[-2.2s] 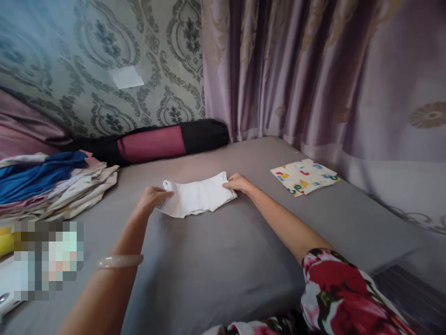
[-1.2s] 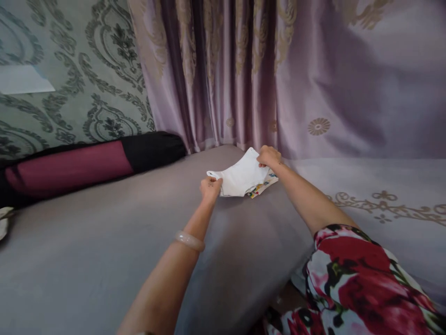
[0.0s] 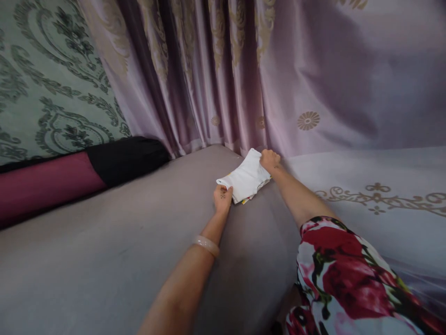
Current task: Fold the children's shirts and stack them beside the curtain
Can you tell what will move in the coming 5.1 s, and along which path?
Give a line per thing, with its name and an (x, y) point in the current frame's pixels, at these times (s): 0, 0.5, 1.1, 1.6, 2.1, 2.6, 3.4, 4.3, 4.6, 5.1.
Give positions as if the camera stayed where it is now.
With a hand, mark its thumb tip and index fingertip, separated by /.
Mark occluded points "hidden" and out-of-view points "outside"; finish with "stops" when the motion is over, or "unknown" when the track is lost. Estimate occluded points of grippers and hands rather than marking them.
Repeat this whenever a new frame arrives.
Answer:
left hand: (233, 186)/(228, 188) (228, 192)/(224, 187) (239, 198)/(235, 191) (236, 196)/(233, 190) (234, 196)/(232, 190) (173, 225)/(172, 217) (111, 265)/(112, 251) outside/(17, 279) outside unknown
right hand: (264, 157)/(263, 157) (260, 164)/(258, 162) (250, 166)/(250, 166) (237, 167)/(238, 166) (237, 172)/(238, 169) (223, 183)/(223, 176) (208, 188)/(208, 181) (130, 251)/(130, 238) stops

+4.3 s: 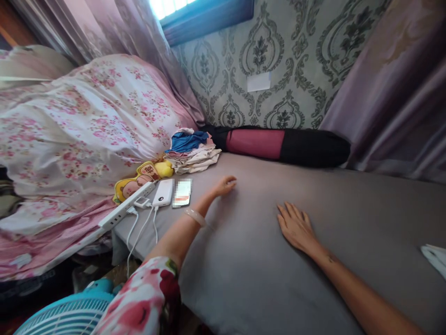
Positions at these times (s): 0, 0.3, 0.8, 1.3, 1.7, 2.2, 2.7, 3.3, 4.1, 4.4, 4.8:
blue Pepsi T-shirt: (188, 140) (188, 140) (188, 140) (193, 138) (206, 144) (241, 156) (272, 171) (285, 191) (309, 209) (313, 212) (309, 218)
left hand: (235, 183)/(237, 181) (192, 151)/(192, 150) (173, 141)/(171, 150) (183, 133)/(185, 139) (208, 127)/(207, 126) (245, 125)/(242, 119) (276, 148)/(285, 134) (301, 162)/(298, 161) (293, 189)/(298, 185) (305, 191)/(303, 189) (314, 199)/(311, 197)
right hand: (280, 216)/(278, 206) (280, 218)/(279, 207) (280, 218)/(279, 207) (280, 217)/(279, 206) (280, 217)/(278, 206) (281, 217)/(279, 207) (293, 212)/(289, 201) (296, 208)/(290, 197) (370, 193)/(368, 207) (370, 195)/(367, 207) (341, 200)/(332, 199)

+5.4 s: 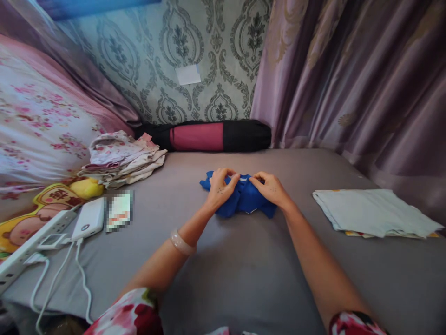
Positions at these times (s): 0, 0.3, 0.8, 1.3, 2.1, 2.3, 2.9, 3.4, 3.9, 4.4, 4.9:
blue Pepsi T-shirt: (244, 196) (244, 194) (240, 192) (224, 181) (223, 159) (222, 150) (220, 154) (210, 150) (212, 158) (227, 147) (228, 144)
left hand: (239, 176)/(236, 177) (244, 204)/(235, 202) (216, 193)/(215, 194) (190, 162)/(190, 161) (169, 92)/(172, 93) (165, 85)/(170, 86) (161, 75)/(162, 79) (144, 64)/(147, 69) (152, 73)/(154, 76) (176, 79)/(178, 80) (191, 91)/(196, 91)
right hand: (250, 178)/(249, 181) (252, 176)/(252, 180) (257, 171)/(258, 176) (251, 157)/(252, 160) (264, 88)/(266, 96) (264, 86)/(265, 93) (251, 72)/(257, 82) (258, 56)/(265, 70) (264, 67)/(266, 78) (265, 74)/(264, 76) (266, 86)/(261, 94)

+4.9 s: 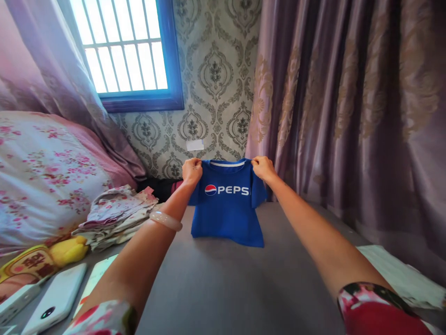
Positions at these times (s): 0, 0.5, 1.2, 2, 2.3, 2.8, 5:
blue Pepsi T-shirt: (226, 202) (226, 205) (214, 289) (229, 294) (229, 291) (227, 274) (225, 270)
left hand: (200, 163)/(203, 162) (190, 158)/(193, 155) (167, 162)/(172, 158) (208, 217)/(206, 217) (209, 215)/(209, 214) (210, 214)/(211, 215) (185, 226)/(181, 226)
right hand: (253, 162)/(249, 166) (257, 156)/(254, 158) (264, 157)/(264, 159) (245, 214)/(244, 215) (241, 217)/(239, 214) (238, 216)/(237, 217) (252, 222)/(253, 221)

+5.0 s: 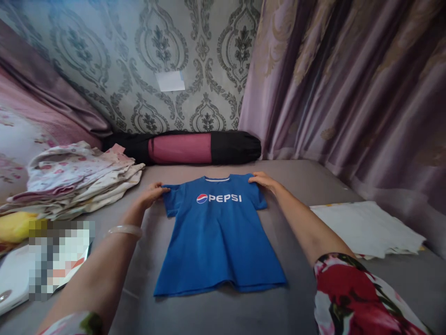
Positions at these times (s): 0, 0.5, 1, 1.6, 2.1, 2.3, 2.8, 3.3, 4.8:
left hand: (171, 189)/(167, 189) (168, 190)/(166, 182) (168, 192)/(172, 189) (167, 194)/(172, 190) (164, 194)/(170, 190) (167, 192)/(169, 189) (166, 191)/(166, 186) (165, 203)/(161, 203) (170, 284)/(175, 267)

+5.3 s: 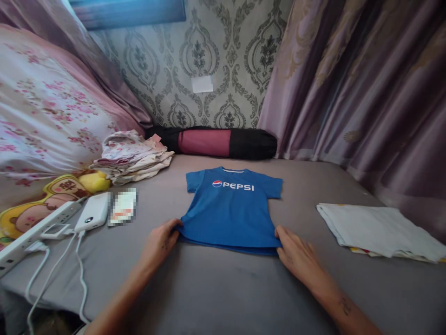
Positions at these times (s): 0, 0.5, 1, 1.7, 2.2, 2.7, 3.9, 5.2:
left hand: (178, 232)/(184, 227) (173, 235)/(178, 234) (171, 238)/(177, 239) (235, 221)/(235, 208) (226, 229)/(228, 216) (264, 211)/(266, 205) (268, 209)/(269, 201) (221, 187)/(216, 179)
right hand: (284, 247)/(275, 241) (286, 251)/(272, 253) (291, 258)/(276, 258) (240, 209)/(243, 197) (253, 250)/(244, 234) unknown

